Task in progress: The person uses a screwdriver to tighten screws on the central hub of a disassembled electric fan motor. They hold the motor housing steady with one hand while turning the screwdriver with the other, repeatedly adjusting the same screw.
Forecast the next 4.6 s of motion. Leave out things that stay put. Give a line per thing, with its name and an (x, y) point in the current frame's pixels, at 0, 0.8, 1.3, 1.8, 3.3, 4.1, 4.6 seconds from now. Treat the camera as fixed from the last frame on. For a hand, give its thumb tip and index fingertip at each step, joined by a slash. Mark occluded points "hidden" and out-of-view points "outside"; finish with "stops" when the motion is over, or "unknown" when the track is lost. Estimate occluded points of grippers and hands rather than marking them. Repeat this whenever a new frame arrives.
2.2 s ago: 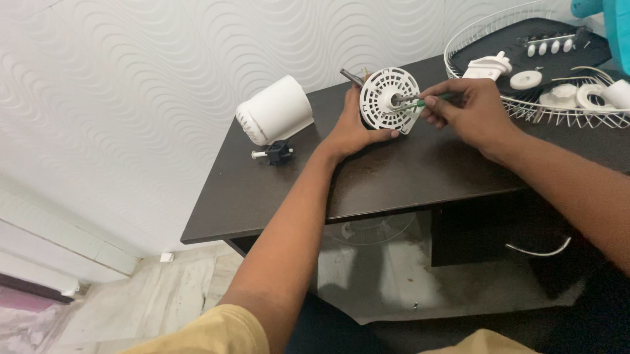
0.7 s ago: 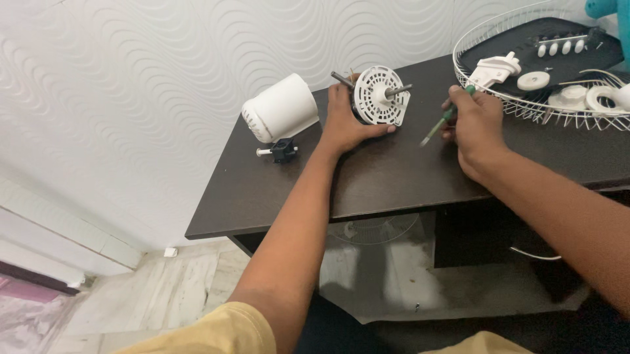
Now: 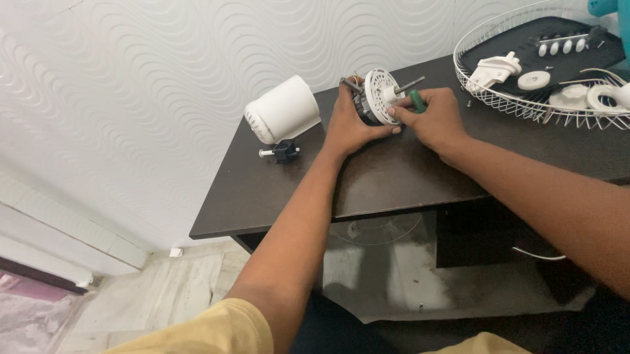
green-handled screwdriver: (417, 102) (443, 111) (430, 104) (429, 106) (434, 99) stops
left hand: (398, 129)/(360, 80) (398, 128)/(365, 79) (394, 125)/(367, 79) (393, 126)/(369, 78) stops
right hand: (392, 110)/(394, 107) (446, 83)/(433, 107) (434, 95)/(431, 104) (434, 95)/(430, 107) (437, 101)/(450, 67) (445, 91)/(442, 81) (444, 89)/(447, 80)

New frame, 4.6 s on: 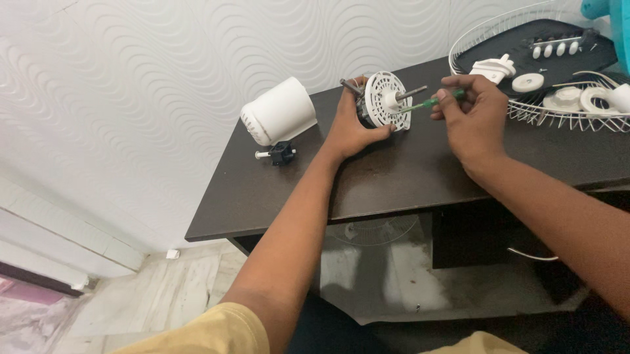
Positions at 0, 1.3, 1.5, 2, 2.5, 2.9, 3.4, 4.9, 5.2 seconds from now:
right hand: (439, 90)/(442, 81) (425, 104)/(435, 112) (430, 114)/(427, 107) (427, 103)/(428, 99) (425, 102)/(427, 100) (426, 103)/(429, 100) (420, 101)/(427, 100) (414, 113)/(420, 104) (422, 117)/(421, 109)

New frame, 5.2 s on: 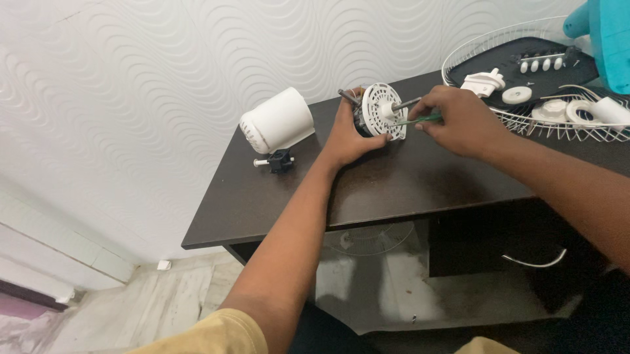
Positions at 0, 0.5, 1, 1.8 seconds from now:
green-handled screwdriver: (419, 120) (408, 130) (403, 141) (404, 140)
right hand: (418, 128)/(416, 121) (391, 134)/(391, 121) (389, 133)/(390, 126) (391, 135)/(395, 126)

